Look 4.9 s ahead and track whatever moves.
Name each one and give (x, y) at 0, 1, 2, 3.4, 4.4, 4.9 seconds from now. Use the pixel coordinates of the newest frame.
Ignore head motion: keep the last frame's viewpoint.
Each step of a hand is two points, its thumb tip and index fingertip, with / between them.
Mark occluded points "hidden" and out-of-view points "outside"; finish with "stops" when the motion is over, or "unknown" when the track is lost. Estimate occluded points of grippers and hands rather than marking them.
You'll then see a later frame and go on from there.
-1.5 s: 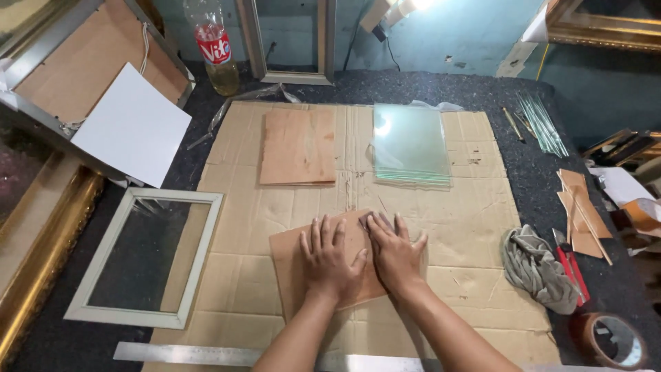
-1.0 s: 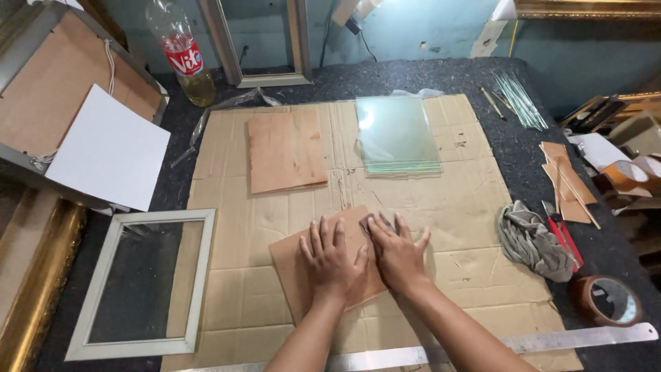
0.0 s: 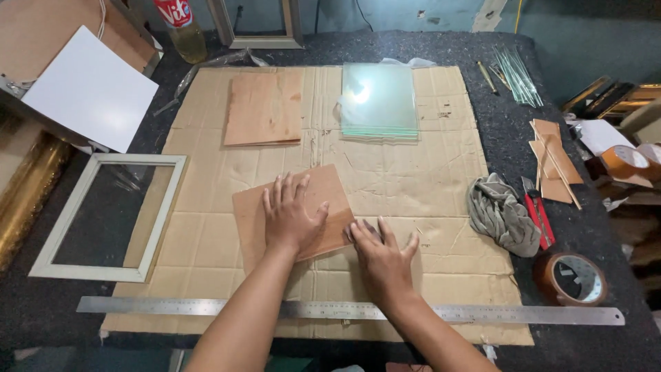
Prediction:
small folded piece of sandpaper: (351, 231) (347, 223) (345, 211) (343, 211) (341, 207) (339, 198)
right hand: (359, 242)/(351, 225) (356, 234)/(348, 218) (352, 222)/(344, 209) (354, 224)/(342, 207) (359, 225)/(343, 206) (355, 215)/(340, 199)

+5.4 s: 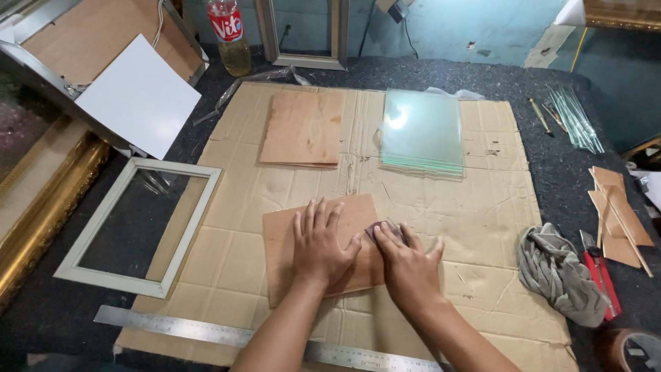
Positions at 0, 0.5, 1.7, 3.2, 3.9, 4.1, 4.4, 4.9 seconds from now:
small folded piece of sandpaper: (373, 230) (377, 244) (403, 216) (377, 231) (375, 244) (369, 225) (393, 215) (378, 189)
right hand: (386, 251)/(374, 228) (390, 270)/(379, 243) (410, 223)/(414, 213) (389, 252)/(381, 226) (390, 261)/(379, 239) (380, 231)/(369, 213) (400, 223)/(398, 216) (381, 195)/(380, 185)

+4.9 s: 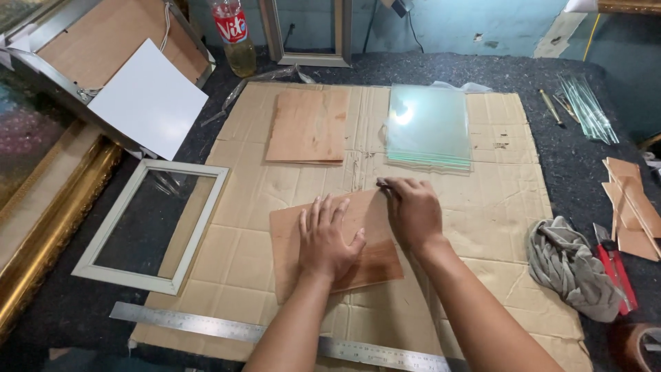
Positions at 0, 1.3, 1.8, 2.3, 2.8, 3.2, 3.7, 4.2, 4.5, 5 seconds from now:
small folded piece of sandpaper: (383, 184) (372, 196) (371, 193) (371, 193) (374, 202) (395, 262) (391, 259) stops
right hand: (387, 190)/(385, 180) (378, 200)/(373, 194) (376, 195)/(371, 192) (377, 194)/(372, 193) (381, 205)/(375, 202) (407, 273)/(393, 264) (403, 267)/(390, 259) (399, 263)/(392, 257) (393, 254)/(387, 250) (394, 261)/(392, 256)

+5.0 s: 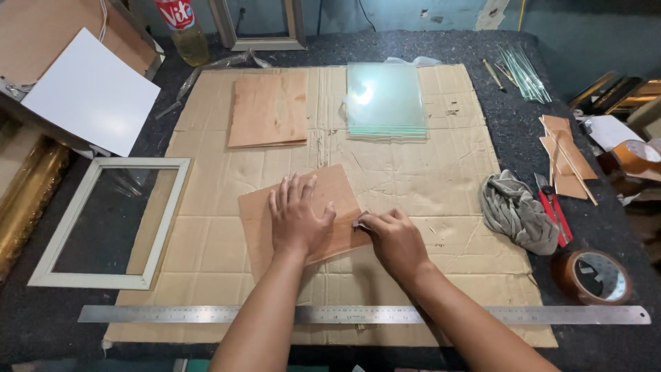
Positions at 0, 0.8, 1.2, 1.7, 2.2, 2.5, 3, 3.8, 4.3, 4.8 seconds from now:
small folded piece of sandpaper: (359, 222) (354, 210) (363, 226) (358, 210) (345, 182) (344, 184) (351, 199) (338, 167) (339, 168) (393, 228)
right hand: (363, 227)/(361, 223) (359, 212)/(352, 207) (371, 231)/(364, 228) (364, 215)/(359, 216) (352, 185)/(345, 184) (353, 185)/(345, 182) (362, 201)/(351, 197) (346, 171)/(343, 169) (346, 171)/(346, 169) (392, 233)/(381, 227)

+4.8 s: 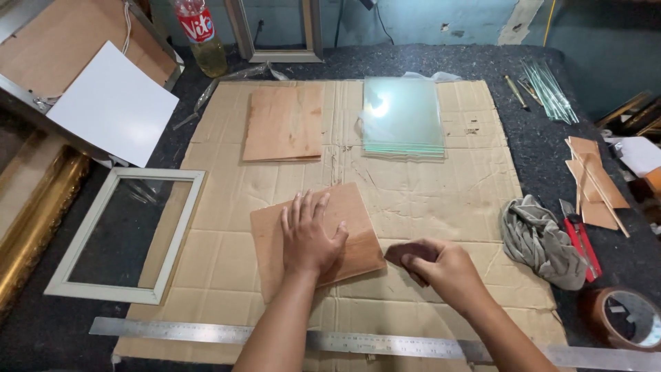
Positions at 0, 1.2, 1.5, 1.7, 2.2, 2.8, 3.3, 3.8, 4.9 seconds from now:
small folded piece of sandpaper: (405, 253) (372, 222) (365, 227) (359, 220) (367, 241) (365, 208) (356, 197) (352, 185) (356, 172)
right hand: (404, 258)/(393, 250) (388, 227)/(392, 229) (381, 248)/(366, 226) (370, 233)/(363, 216) (367, 258)/(373, 240) (373, 229)/(370, 205) (364, 225)/(356, 201) (358, 213)/(349, 187) (361, 196)/(360, 169)

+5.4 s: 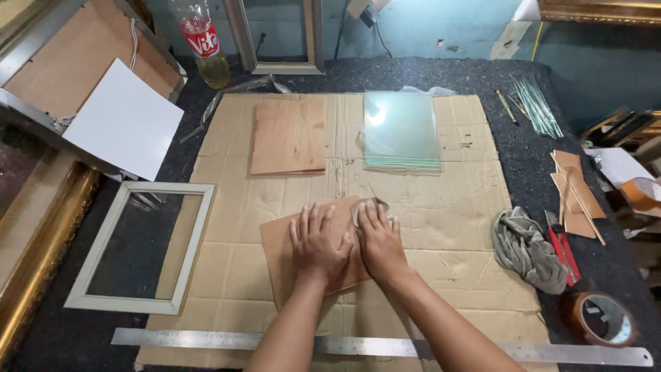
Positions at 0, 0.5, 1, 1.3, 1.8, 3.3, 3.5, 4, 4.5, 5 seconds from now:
small folded piece of sandpaper: (366, 210) (372, 222) (368, 219) (361, 208) (366, 220) (389, 234) (393, 228) (371, 230) (364, 214) (357, 198)
right hand: (358, 233)/(360, 208) (366, 245)/(364, 221) (377, 246)/(361, 220) (368, 237)/(354, 214) (365, 239)/(361, 218) (392, 250)/(398, 248) (395, 236)/(401, 242) (372, 243)/(369, 231) (369, 226)/(364, 214) (361, 209)/(357, 198)

